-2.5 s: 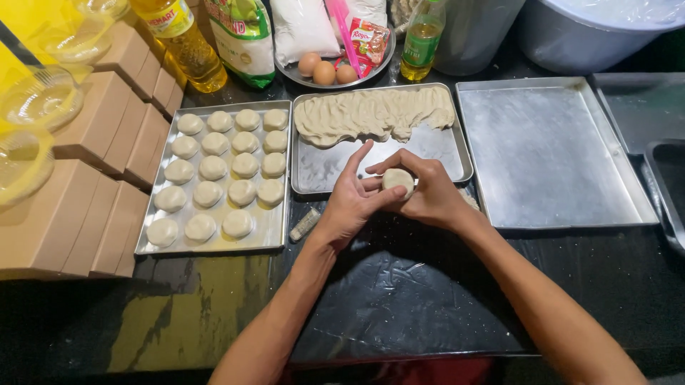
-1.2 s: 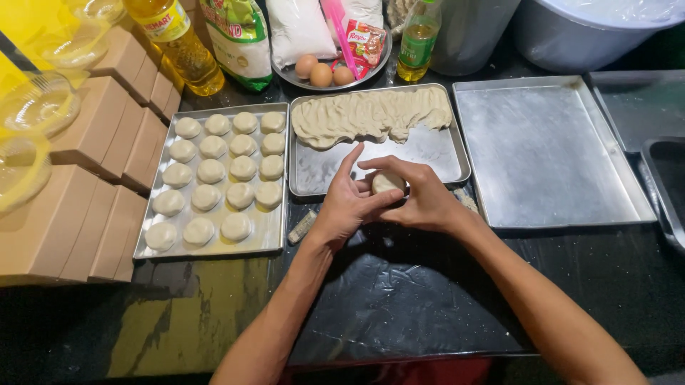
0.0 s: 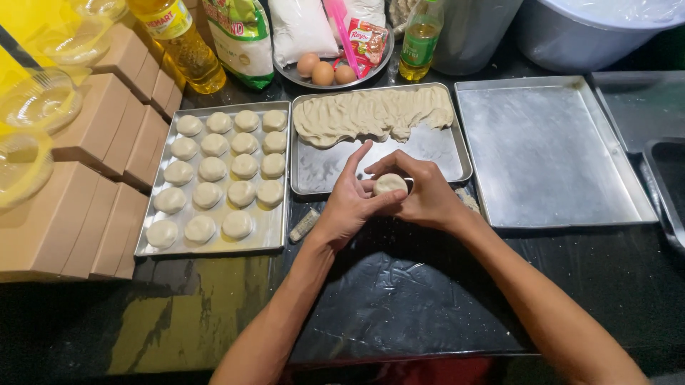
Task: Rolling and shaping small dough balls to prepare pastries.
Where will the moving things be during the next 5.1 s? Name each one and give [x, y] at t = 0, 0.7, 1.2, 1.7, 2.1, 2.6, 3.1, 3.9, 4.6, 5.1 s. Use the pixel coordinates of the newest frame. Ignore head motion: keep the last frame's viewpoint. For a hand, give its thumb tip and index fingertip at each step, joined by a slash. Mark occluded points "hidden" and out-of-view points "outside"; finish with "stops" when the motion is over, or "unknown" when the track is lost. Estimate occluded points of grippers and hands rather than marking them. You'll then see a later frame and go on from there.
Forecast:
round flattened dough ball: [393, 186] [385, 183] [383, 185] [385, 183] [383, 183] [378, 179] [379, 179] [380, 187] [366, 176] [355, 185]
left hand: [399, 195]/[368, 143] [351, 156]/[366, 142] [350, 156]/[366, 146] [349, 156]/[366, 147] [344, 153]/[371, 148] [334, 150]/[358, 149] [338, 150]/[363, 150] [351, 158]/[371, 147] [324, 151]/[354, 142] [292, 134]/[315, 127]
right hand: [373, 204]/[372, 172] [371, 197]/[364, 165] [376, 181]/[364, 173] [376, 184]/[367, 170] [379, 178]/[372, 167] [391, 178]/[385, 155] [385, 198]/[381, 153] [388, 203]/[374, 167] [370, 183]/[370, 161] [363, 178]/[354, 175]

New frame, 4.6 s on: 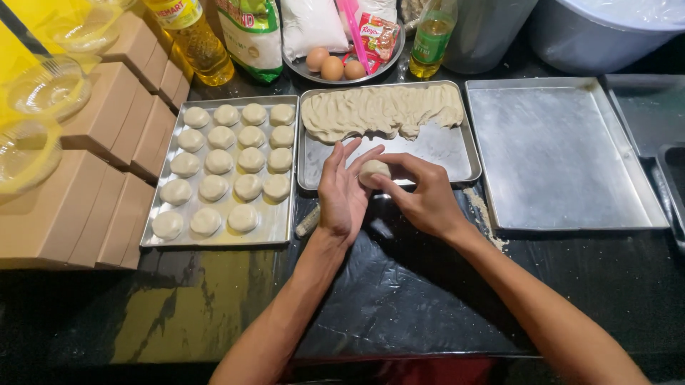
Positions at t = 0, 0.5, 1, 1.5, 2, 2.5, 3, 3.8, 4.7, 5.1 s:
round flattened dough ball: [374, 173] [364, 180] [287, 199] [279, 216] stops
left hand: [332, 146]/[361, 138] [300, 128]/[323, 122] [206, 186]/[205, 166] [219, 189]/[212, 167] [224, 188]/[215, 167] [231, 187]/[224, 174] [270, 234]/[254, 196] [203, 197]/[206, 189] [231, 193]/[230, 196] [228, 192]/[232, 192]
right hand: [377, 180]/[378, 158] [370, 175]/[360, 171] [269, 201]/[268, 187] [256, 218]/[257, 205] [258, 222]/[256, 208] [278, 214]/[265, 208] [287, 217]/[275, 206] [262, 238]/[257, 207] [266, 238]/[255, 212] [287, 205]/[278, 196]

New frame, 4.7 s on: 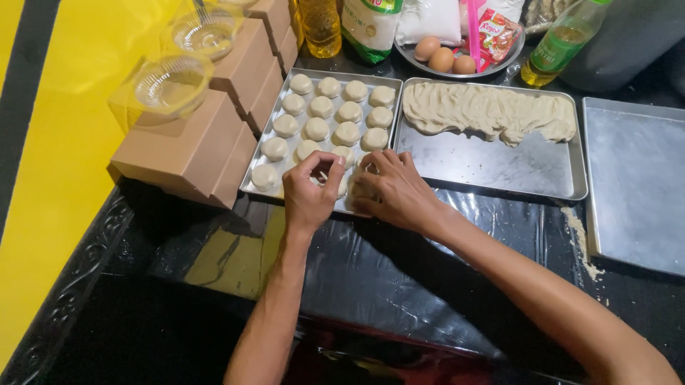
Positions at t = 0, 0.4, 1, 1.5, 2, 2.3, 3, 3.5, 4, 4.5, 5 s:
left hand: [342, 159]/[338, 162] [340, 157]/[340, 159] [494, 178]/[474, 199] [530, 161]/[522, 159] [547, 160]/[538, 151] [545, 167]/[537, 148] [544, 167]/[533, 148] [544, 165]/[534, 147] [547, 165]/[536, 143] stops
right hand: [359, 209]/[354, 183] [392, 182]/[385, 171] [485, 161]/[499, 176] [536, 154]/[549, 132] [539, 114]/[559, 91] [545, 104]/[569, 98] [553, 99]/[568, 98] [556, 105]/[565, 106] [553, 115]/[564, 106] [558, 117]/[560, 115] [556, 104]/[565, 104]

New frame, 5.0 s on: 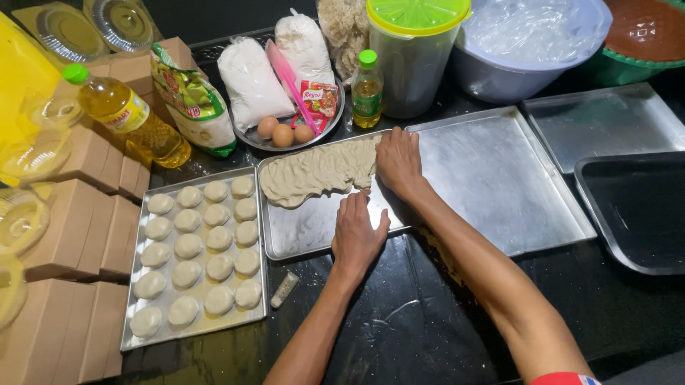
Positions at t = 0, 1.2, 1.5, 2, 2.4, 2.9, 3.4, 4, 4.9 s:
small lump of dough: hidden hidden hidden [383, 150] [383, 157] [394, 165] [371, 185] [358, 209] [355, 209]
left hand: [386, 211]/[368, 192] [383, 211]/[368, 194] [381, 210]/[368, 193] [382, 209]/[368, 195] [382, 210]/[367, 195] [381, 210]/[366, 194] [355, 198]/[350, 178] [354, 184]/[371, 194] [370, 193]/[375, 197]
right hand: [379, 146]/[386, 143] [375, 157]/[383, 154] [383, 158]/[388, 154] [388, 166]/[390, 159] [385, 167]/[384, 155] [399, 166]/[388, 160] [371, 205]/[364, 180] [358, 220]/[366, 186] [375, 208]/[376, 190]

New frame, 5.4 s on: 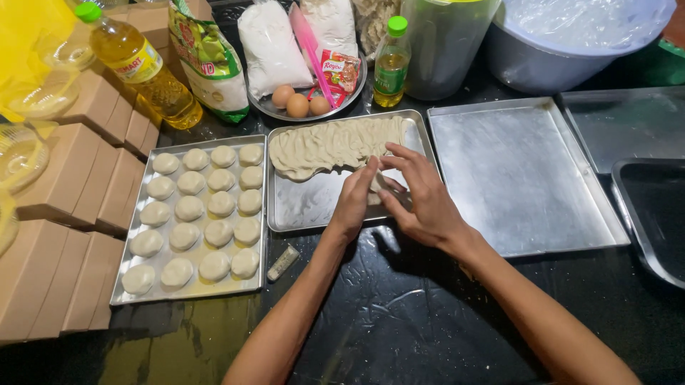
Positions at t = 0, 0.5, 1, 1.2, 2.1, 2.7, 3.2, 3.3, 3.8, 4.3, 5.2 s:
small lump of dough: [377, 185] [371, 187] [371, 188] [378, 184] hidden hidden [378, 193] [382, 194] [349, 206] [394, 212] [363, 220]
left hand: [369, 160]/[391, 169] [345, 151]/[384, 154] [343, 152]/[373, 147] [368, 160]/[391, 159] [377, 163]/[424, 186] [337, 193]/[375, 186] [337, 211]/[340, 188] [332, 209]/[336, 187] [329, 206]/[334, 185] [332, 208]/[336, 186] [332, 206]/[393, 205]
right hand: [384, 193]/[384, 161] [379, 200]/[372, 171] [375, 205]/[368, 177] [386, 192]/[377, 173] [396, 177]/[391, 166] [399, 188]/[407, 199] [361, 202]/[364, 177] [368, 196]/[364, 187] [373, 198]/[354, 208] [398, 194]/[380, 204] [330, 244]/[336, 188]

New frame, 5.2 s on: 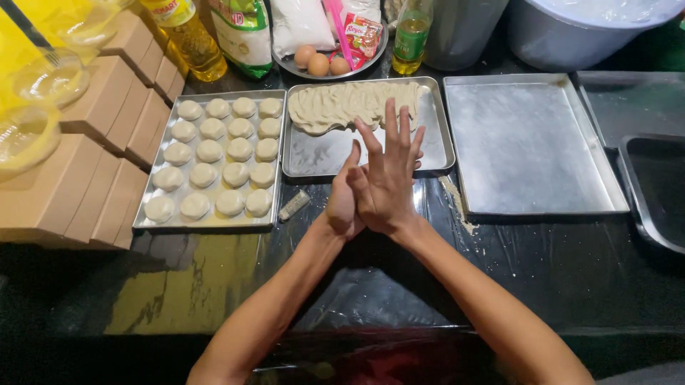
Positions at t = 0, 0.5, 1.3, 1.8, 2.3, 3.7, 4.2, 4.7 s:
small lump of dough: [379, 164] [364, 167] [345, 158] [352, 153] [372, 149] [378, 160] [371, 156] hidden
left hand: [353, 142]/[409, 149] [379, 153]/[392, 147] [339, 132]/[358, 160] [353, 133]/[363, 118] [378, 115]/[392, 114] [387, 133]/[393, 131] [357, 127]/[385, 137] [379, 131]/[396, 134]
right hand: [351, 168]/[359, 119] [389, 132]/[384, 127] [381, 124]/[388, 125] [400, 108]/[396, 96] [380, 135]/[380, 120] [397, 143]/[394, 124] [375, 163]/[373, 135] [404, 132]/[404, 120]

